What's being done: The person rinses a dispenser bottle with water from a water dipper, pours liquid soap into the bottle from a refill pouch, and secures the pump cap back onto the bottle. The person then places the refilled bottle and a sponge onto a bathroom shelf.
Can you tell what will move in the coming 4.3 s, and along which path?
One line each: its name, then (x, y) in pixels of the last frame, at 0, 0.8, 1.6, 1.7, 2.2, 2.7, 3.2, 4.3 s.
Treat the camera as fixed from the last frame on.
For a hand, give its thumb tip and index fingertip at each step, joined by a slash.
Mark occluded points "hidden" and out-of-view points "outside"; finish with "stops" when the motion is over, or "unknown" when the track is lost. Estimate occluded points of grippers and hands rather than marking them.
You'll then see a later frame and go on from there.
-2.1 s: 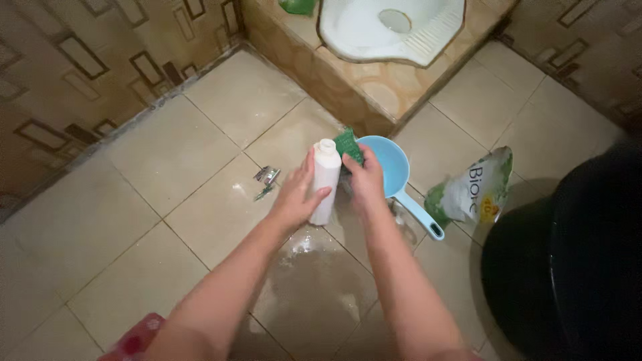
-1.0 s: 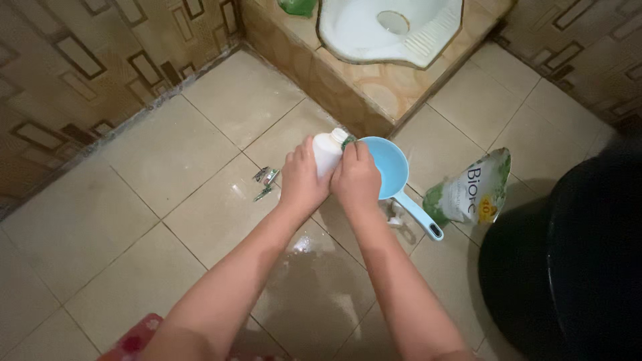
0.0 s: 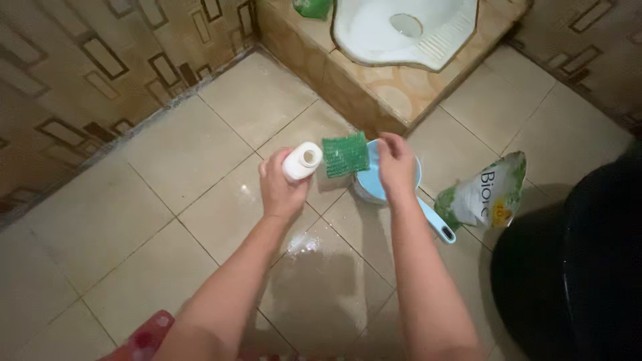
white plastic dispenser bottle: (300, 164) (345, 183) (402, 202) (416, 198) (430, 183) (383, 177) (360, 180) (381, 192)
green scouring sponge: (345, 154) hidden (354, 171) stops
light blue water dipper: (381, 174) (424, 140) outside outside outside outside (475, 143) (457, 146)
left hand: (310, 175)/(292, 150) (358, 186)/(332, 162) (416, 188)/(401, 166) (432, 187)/(419, 161) (445, 197)/(430, 165) (395, 184)/(385, 157) (367, 189)/(356, 163) (351, 158)/(366, 162)
right hand: (381, 141)/(382, 135) (412, 173)/(418, 175) (616, 204)/outside (584, 264)/(626, 274) (640, 244)/(634, 244) (573, 183)/(573, 185) (449, 184)/(452, 190) (445, 189)/(444, 189)

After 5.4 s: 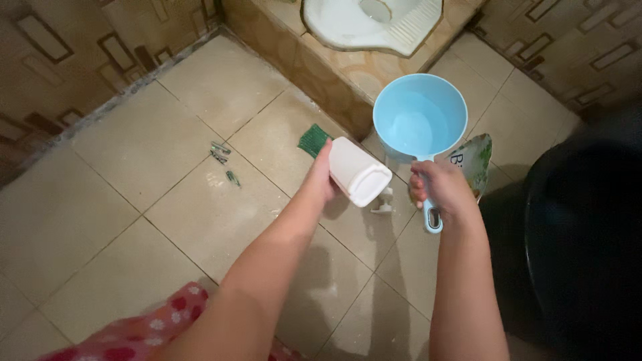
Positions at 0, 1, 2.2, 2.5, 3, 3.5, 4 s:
white plastic dispenser bottle: (356, 171) (336, 156) (308, 157) (308, 164) (299, 139) (293, 145) (293, 145)
light blue water dipper: (420, 117) (418, 110) (377, 159) stops
left hand: (329, 138)/(351, 145) (350, 165)/(333, 141) (295, 133)/(314, 139) (303, 126)/(287, 118) (316, 152)/(301, 120) (249, 17)/(248, 21) (263, 39)/(251, 34)
right hand: (414, 163)/(416, 172) (410, 165)/(411, 171) (389, 164)/(403, 192) (361, 154)/(363, 165) (339, 125)/(339, 129) outside outside

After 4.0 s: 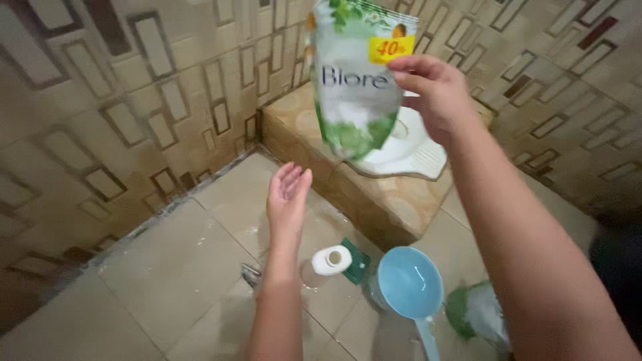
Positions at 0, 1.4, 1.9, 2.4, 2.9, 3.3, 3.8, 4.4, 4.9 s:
green and white Biore refill pouch: (359, 78) (419, 270) (409, 281) (407, 280) (406, 281) (405, 285) (409, 279) stops
left hand: (307, 174)/(293, 163) (358, 241)/(363, 241) (349, 235)/(355, 233) (347, 234)/(357, 230) (346, 236)/(357, 233) (347, 236)/(360, 230) (350, 235)/(366, 229) (348, 234)/(362, 227) (346, 232)/(357, 232)
right hand: (399, 77)/(396, 66) (459, 274)/(474, 248) (453, 271)/(474, 243) (449, 264)/(474, 227) (447, 261)/(470, 227) (426, 290)/(470, 221) (437, 277)/(477, 221) (435, 267)/(470, 219) (417, 291)/(451, 224)

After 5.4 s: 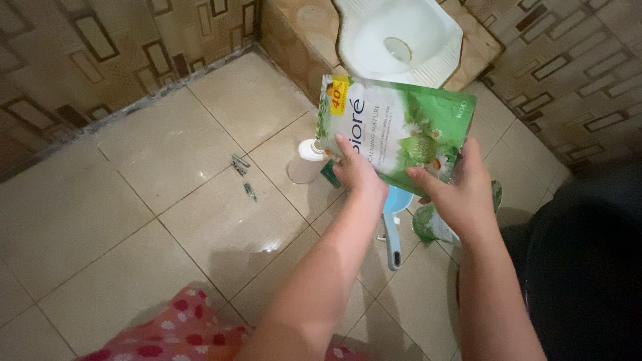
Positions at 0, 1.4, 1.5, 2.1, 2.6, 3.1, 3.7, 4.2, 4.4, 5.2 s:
green and white Biore refill pouch: (394, 131) (395, 128) (395, 127) (391, 122) (389, 124) (388, 129) (394, 130) (393, 130) (395, 129) (300, 76)
left hand: (337, 135)/(353, 140) (342, 141)/(364, 134) (363, 147)/(389, 144) (391, 160)/(409, 158) (371, 149)/(398, 147) (353, 140)/(375, 133) (344, 139)/(361, 133) (334, 137)/(351, 128) (328, 133)/(346, 124) (290, 86)/(282, 79)
right hand: (410, 171)/(441, 143) (417, 164)/(442, 142) (415, 160)/(441, 138) (412, 159)/(436, 133) (408, 155)/(432, 127) (405, 163)/(428, 135) (412, 164)/(434, 136) (413, 168)/(435, 137) (417, 172)/(441, 140) (394, 176)/(394, 175)

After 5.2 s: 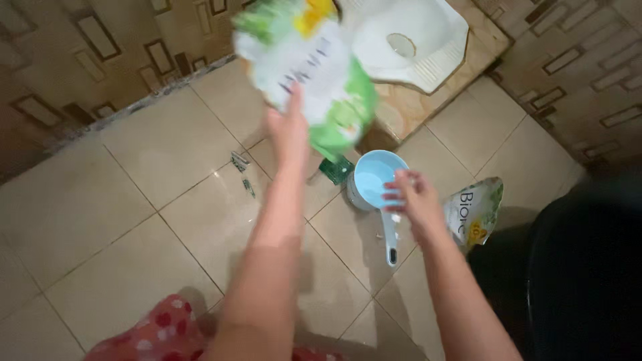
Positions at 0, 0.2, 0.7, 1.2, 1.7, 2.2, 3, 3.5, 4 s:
green and white Biore refill pouch: (306, 75) (243, 49) (255, 112) stops
green and white Biore refill pouch: (469, 213) (469, 213) (465, 196) (545, 189) (443, 190) (389, 172) (354, 166) (347, 164) (336, 159)
left hand: (296, 84)/(289, 78) (238, 58)/(227, 52) (337, 85)/(319, 53) (435, 167)/(431, 153) (415, 188)/(396, 165) (388, 169)/(379, 165) (382, 163)/(375, 161) (382, 158)/(378, 160) (382, 152)/(378, 147)
right hand: (399, 175)/(399, 174) (462, 161)/(476, 153) (464, 208)/(464, 212) (542, 185)/(529, 189) (445, 148)/(436, 142) (380, 111)/(385, 116) (363, 114)/(373, 120) (359, 113)/(370, 117) (359, 108)/(368, 112)

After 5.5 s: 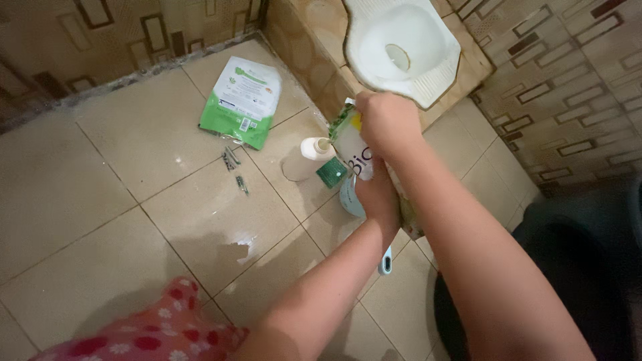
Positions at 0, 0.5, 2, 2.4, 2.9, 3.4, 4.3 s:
left hand: (378, 150)/(379, 147) (375, 151)/(378, 144) (372, 152)/(371, 147) (370, 151)/(374, 147) (367, 150)/(372, 148) (367, 151)/(379, 161) (365, 145)/(370, 163)

